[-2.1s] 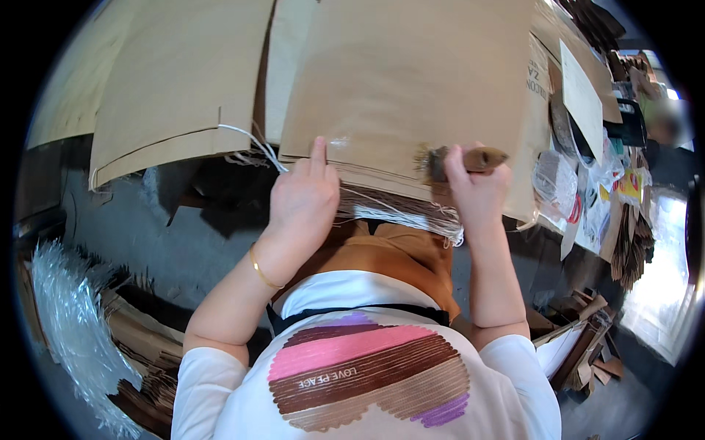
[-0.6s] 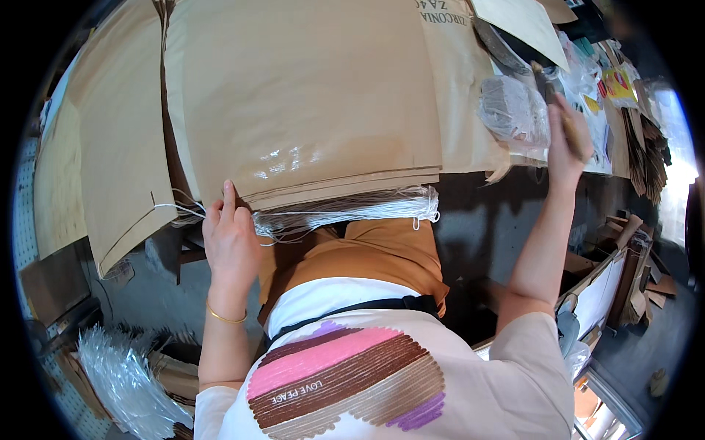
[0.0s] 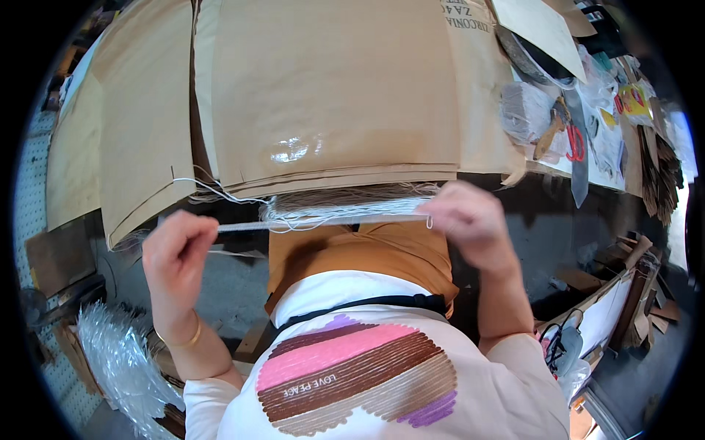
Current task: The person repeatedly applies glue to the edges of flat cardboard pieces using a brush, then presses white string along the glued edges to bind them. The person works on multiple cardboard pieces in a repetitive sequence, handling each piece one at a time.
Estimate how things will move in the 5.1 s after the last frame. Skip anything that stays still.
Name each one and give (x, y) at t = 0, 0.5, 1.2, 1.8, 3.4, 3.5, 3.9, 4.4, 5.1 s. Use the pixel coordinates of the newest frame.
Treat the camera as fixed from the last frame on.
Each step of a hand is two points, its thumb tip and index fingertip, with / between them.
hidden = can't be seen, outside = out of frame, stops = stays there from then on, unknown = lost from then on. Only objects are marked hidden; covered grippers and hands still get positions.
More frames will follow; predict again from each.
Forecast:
wooden-handled glue brush: (552, 129) (552, 129) (552, 129) (552, 129) (552, 129) (552, 129) (552, 129) (552, 129) (591, 90)
flat brown paper bag: (333, 82) (333, 82) (328, 81) (328, 72) (324, 26) (322, 29) (133, 103) (145, 112) (142, 81)
white string: (319, 222) (345, 147) (334, 149) hidden hidden hidden hidden hidden hidden
left hand: (212, 224)/(211, 224) (244, 162)/(240, 161) (258, 186)/(264, 158) (282, 156)/(273, 136) (253, 181)/(252, 177) (255, 184)/(261, 183) (107, 240)/(117, 243) (106, 212)/(96, 211) (225, 147)/(210, 122)
right hand: (425, 221)/(416, 214) (444, 146)/(450, 142) (428, 152)/(427, 143) (388, 140)/(392, 105) (484, 151)/(478, 131) (479, 149)/(474, 134) (257, 136)/(253, 126) (318, 247)/(300, 233) (597, 90)/(593, 95)

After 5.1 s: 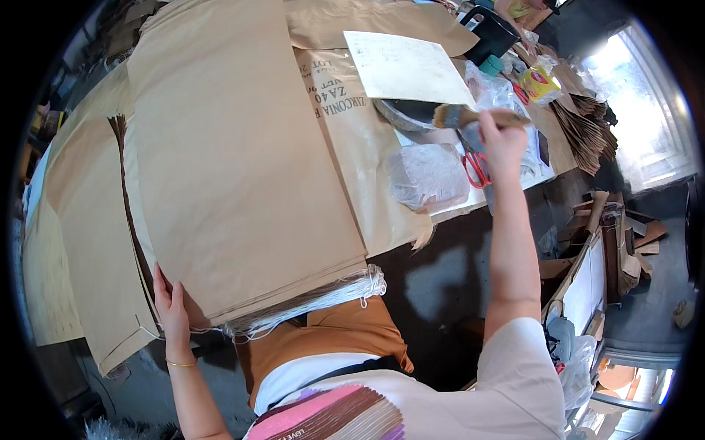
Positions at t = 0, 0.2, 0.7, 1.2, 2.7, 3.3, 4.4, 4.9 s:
wooden-handled glue brush: (476, 117) (454, 108) (454, 104) (333, 235) (355, 235) (442, 190) stops
flat brown paper bag: (237, 154) (237, 154) (237, 154) (237, 154) (237, 154) (237, 154) (237, 154) (248, 194)
white string: hidden hidden hidden hidden hidden (268, 370) (275, 266) (259, 273)
left hand: (176, 282)/(158, 261) (192, 304)/(177, 288) (255, 329)/(256, 325) (239, 344)/(238, 338) (218, 333)/(217, 337) (227, 380)/(229, 380) (205, 306)/(205, 294) (223, 319)/(211, 296)
right hand: (481, 114)/(480, 119) (456, 101)/(458, 106) (446, 92)/(458, 106) (351, 238)/(352, 220) (363, 209)/(363, 218) (319, 351)/(303, 344) (354, 250)/(365, 242) (341, 240)/(343, 238)

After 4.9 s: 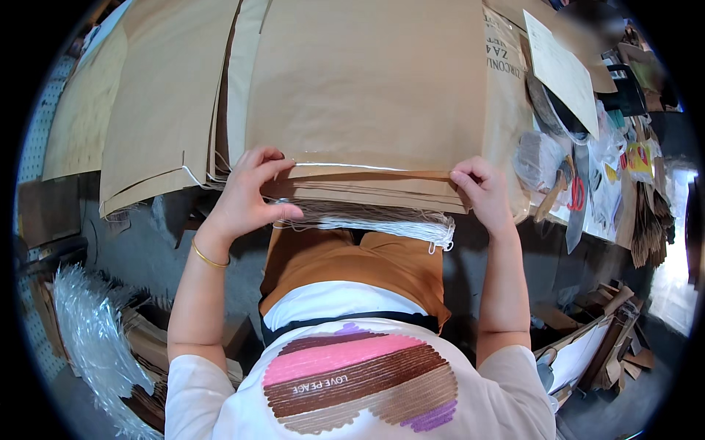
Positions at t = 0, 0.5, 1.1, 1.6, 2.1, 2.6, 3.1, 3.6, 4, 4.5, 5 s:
wooden-handled glue brush: (556, 187) (556, 187) (556, 187) (556, 187) (556, 187) (559, 183) (558, 211) (312, 155) (463, 172) (376, 182) (464, 170)
flat brown paper bag: (369, 88) (367, 88) (369, 67) (332, 39) (158, 75) (176, 90) stops
left hand: (290, 197)/(289, 165) (301, 158)/(297, 131) (286, 169)/(258, 132) (224, 192)/(226, 201) (100, 182)/(104, 191) (191, 211)/(190, 211) (307, 230)/(310, 226) (285, 212)/(280, 202) (278, 214)/(279, 201) (277, 208)/(276, 205) (277, 209)/(274, 210)
right hand: (452, 177)/(454, 177) (431, 162)/(448, 138) (459, 171)/(478, 156) (461, 179)/(465, 160) (219, 137)/(217, 122) (555, 198)/(552, 171) (560, 201)/(562, 200) (305, 150)/(313, 153) (459, 156)/(465, 169) (358, 167)/(365, 167) (453, 166)/(457, 166)

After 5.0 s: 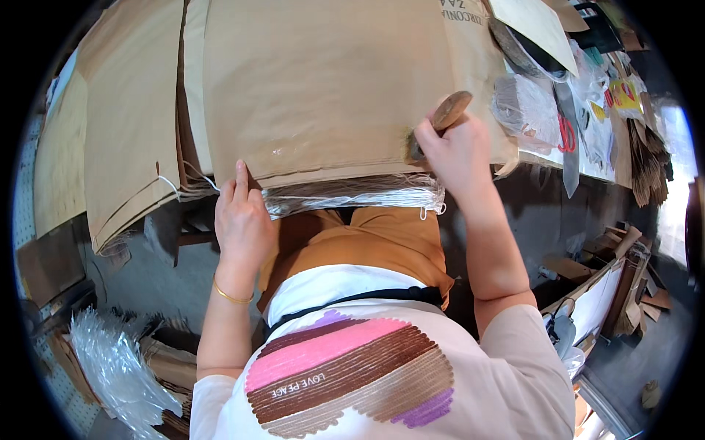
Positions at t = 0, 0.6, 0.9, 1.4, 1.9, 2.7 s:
wooden-handled glue brush: (437, 123) (542, 128) stops
white string: hidden (348, 234) (332, 210) (345, 142) (337, 145) hidden
left hand: (256, 204)/(254, 205) (293, 268)/(291, 267) (208, 224)/(208, 226) (235, 164)/(231, 165) (244, 182)/(260, 154) (294, 160)/(282, 129)
right hand: (426, 122)/(431, 121) (432, 197)/(423, 171) (456, 200)/(448, 193) (444, 143)/(451, 136) (427, 147)/(427, 144) (369, 133)/(375, 101)

